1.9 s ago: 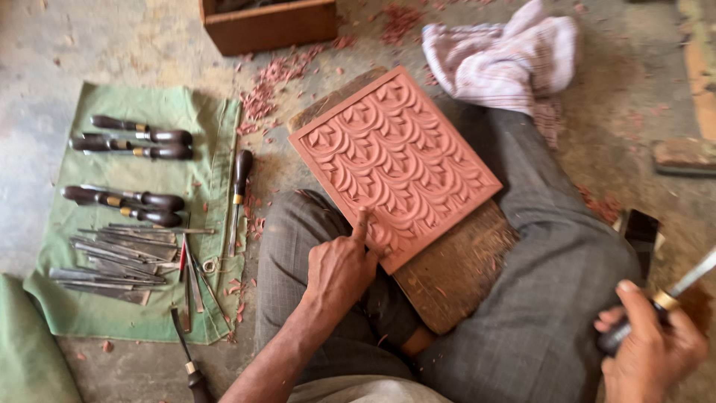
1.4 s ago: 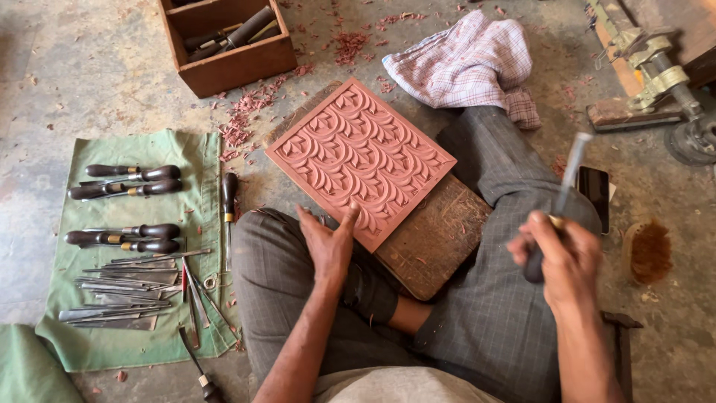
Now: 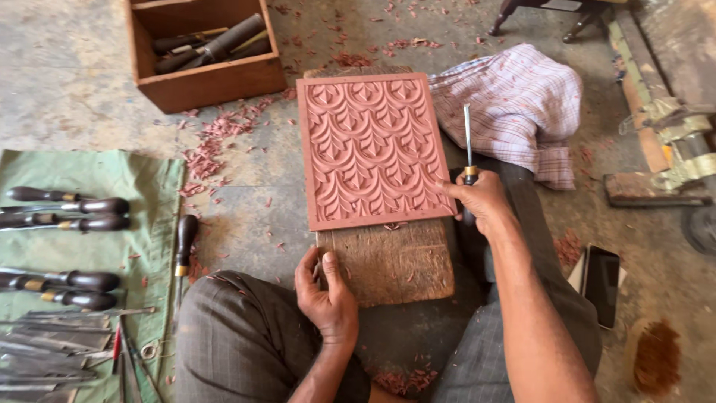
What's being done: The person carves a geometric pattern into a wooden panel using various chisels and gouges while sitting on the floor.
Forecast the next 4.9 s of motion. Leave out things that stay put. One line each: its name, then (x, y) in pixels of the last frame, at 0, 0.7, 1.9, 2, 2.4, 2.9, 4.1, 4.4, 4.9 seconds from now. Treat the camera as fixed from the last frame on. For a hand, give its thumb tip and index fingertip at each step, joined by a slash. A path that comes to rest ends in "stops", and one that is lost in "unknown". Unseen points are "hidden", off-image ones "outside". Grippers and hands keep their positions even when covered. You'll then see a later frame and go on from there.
carved reddish wooden panel: (375, 150) (361, 126) stops
low worn wooden stool: (377, 199) (351, 173) (354, 170) (352, 170) (357, 152) stops
dark-handled chisel with brass ferrule: (470, 172) (436, 176) (456, 166) (453, 194) (440, 217) (431, 207) (427, 205) (427, 204) (427, 196)
left hand: (329, 256)/(320, 248) (254, 188)/(256, 198) (301, 228)/(275, 220) (305, 230)/(278, 219) (367, 197)/(361, 182) (402, 187)/(408, 155) (405, 198)/(412, 166) stops
right hand: (439, 184)/(460, 186) (402, 182)/(424, 190) (444, 164)/(443, 165) (441, 193)/(439, 189) (436, 216)/(439, 199) (426, 217)/(432, 190) (421, 208)/(423, 194) (422, 206)/(424, 192) (421, 197)/(423, 180)

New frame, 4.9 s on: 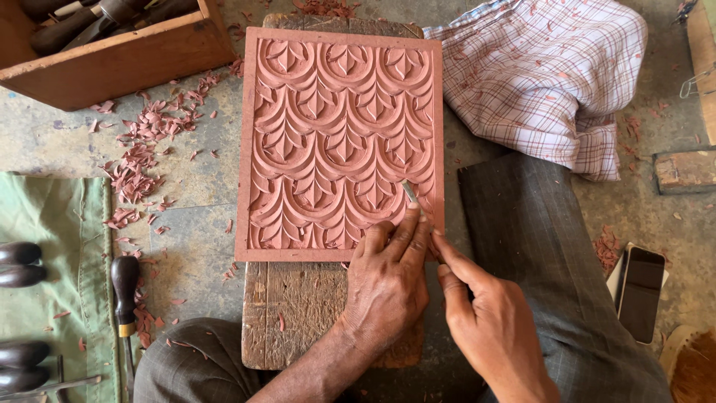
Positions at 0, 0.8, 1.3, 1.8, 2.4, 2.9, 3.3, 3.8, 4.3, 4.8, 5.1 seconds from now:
dark-handled chisel with brass ferrule: (446, 262) (461, 249) (490, 228) (435, 276) (431, 277) (430, 270) (431, 273) (433, 272) (432, 267) (430, 285) (423, 280)
left hand: (414, 260)/(421, 214) (416, 263)/(424, 212) (411, 253)/(419, 209) (427, 243)/(422, 237) (425, 236)/(420, 247) (423, 230)/(421, 229) (424, 235)/(422, 238) (424, 233)/(422, 246) (424, 231)/(421, 232) (428, 238)/(423, 246) (423, 233)/(420, 236)
right hand: (439, 268)/(438, 232) (457, 261)/(450, 225) (484, 266)/(494, 214) (443, 307)/(445, 275) (433, 312)/(440, 277) (431, 306)/(437, 269) (435, 311)/(440, 273) (438, 309)/(441, 271) (435, 300)/(439, 265) (431, 324)/(438, 281) (420, 316)/(431, 272)

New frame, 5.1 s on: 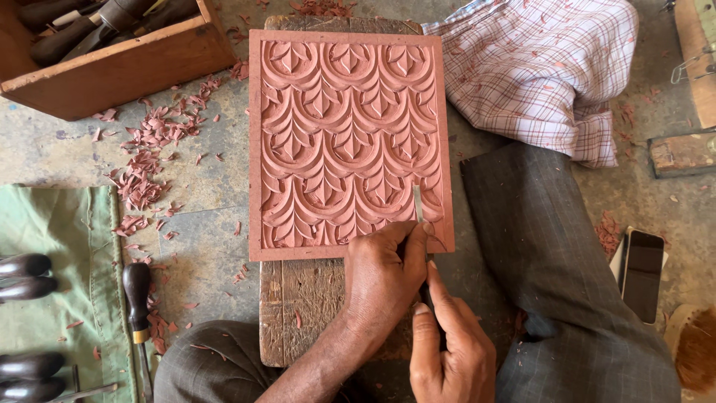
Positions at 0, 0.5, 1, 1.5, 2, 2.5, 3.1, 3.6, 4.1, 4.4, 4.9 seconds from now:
dark-handled chisel with brass ferrule: (426, 271) (422, 268) (422, 269) (421, 267) (425, 257) (430, 271) (431, 268) (429, 263) (434, 259) stops
left hand: (424, 225)/(421, 229) (421, 224)/(420, 229) (420, 223)/(418, 233) (419, 223)/(416, 242) (418, 215)/(419, 219) (410, 205)/(415, 221) (422, 220)/(417, 230) (422, 213)/(418, 226) stops
right hand: (425, 307)/(434, 263) (419, 300)/(429, 260) (423, 303)/(434, 261) (420, 299)/(431, 260) (423, 295)/(436, 251) (437, 317)/(438, 277) (440, 309)/(441, 273) (437, 303)/(437, 265) (446, 294)/(443, 254) stops

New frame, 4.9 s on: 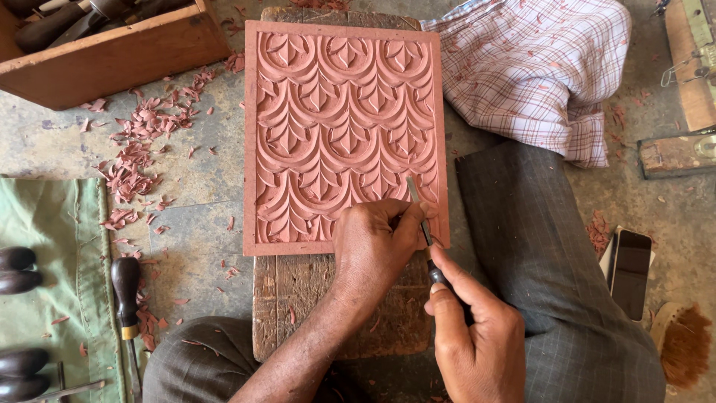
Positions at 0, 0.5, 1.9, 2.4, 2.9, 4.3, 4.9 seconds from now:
dark-handled chisel with brass ferrule: (431, 253) (440, 243) (412, 264) (414, 257) (416, 260) (432, 258) (435, 250)
left hand: (420, 204)/(418, 212) (425, 201)/(414, 218) (418, 211)/(411, 229) (415, 205)/(414, 217) (416, 212)/(414, 224) stops
right hand: (439, 286)/(437, 248) (457, 276)/(451, 240) (411, 298)/(423, 255) (415, 291)/(426, 249) (418, 296)/(427, 251) (448, 305)/(444, 264) (450, 290)/(450, 248)

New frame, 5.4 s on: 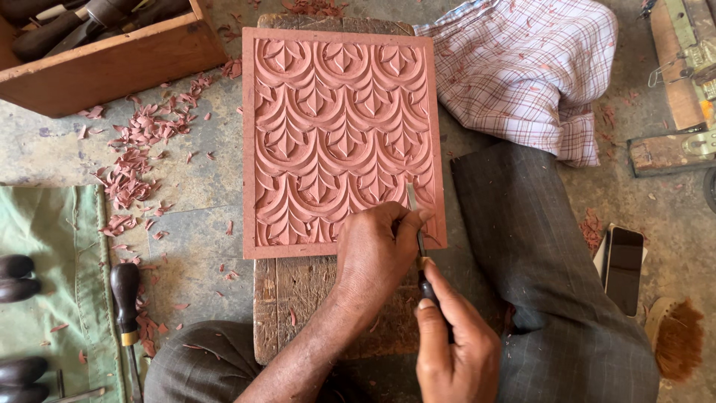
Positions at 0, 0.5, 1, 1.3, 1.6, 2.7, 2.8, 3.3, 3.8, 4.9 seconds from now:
dark-handled chisel with brass ferrule: (423, 263) (414, 256) (414, 250) (442, 258) (461, 276) (413, 284) (416, 289) (531, 336) hidden hidden
left hand: (421, 212)/(405, 234) (416, 206)/(406, 227) (412, 204)/(407, 217) (408, 213)/(411, 224) (414, 228)/(403, 190) (397, 230)/(391, 245) (389, 225)/(386, 228) (386, 206)/(362, 195) (447, 278)/(443, 245) (471, 325)/(468, 326)
right hand: (430, 304)/(432, 266) (417, 293)/(425, 254) (415, 289)/(423, 250) (439, 306)/(446, 260) (464, 326)/(471, 283) (420, 330)/(428, 293) (430, 334)/(433, 299) (488, 298)/(502, 267) (505, 279)/(515, 258) (490, 253)/(486, 249)

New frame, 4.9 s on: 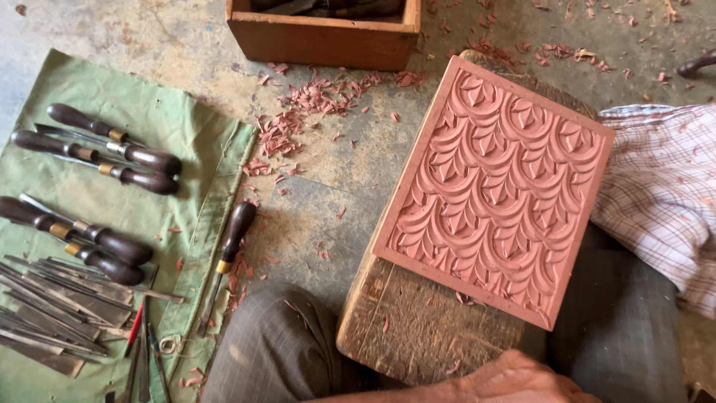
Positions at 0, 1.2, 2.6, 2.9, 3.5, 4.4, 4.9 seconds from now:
carved reddish wooden panel: (498, 190) (487, 174) (524, 273) (525, 277) (541, 327) (541, 345) (541, 345)
low worn wooden stool: (470, 237) (466, 231) (467, 276) (483, 310) (512, 335) (494, 336) (494, 336)
dark-handled chisel with brass ferrule: hidden (585, 77) (703, 288) (690, 310) outside outside outside
left hand: outside (378, 287)/(357, 269) (373, 344)/(316, 305) (375, 314)/(329, 284) (354, 255)/(349, 244) outside/(358, 372) outside/(342, 373)
right hand: (593, 348)/(587, 343) (578, 80)/(571, 91) (695, 303)/(682, 309) (683, 317)/(662, 328) outside outside outside

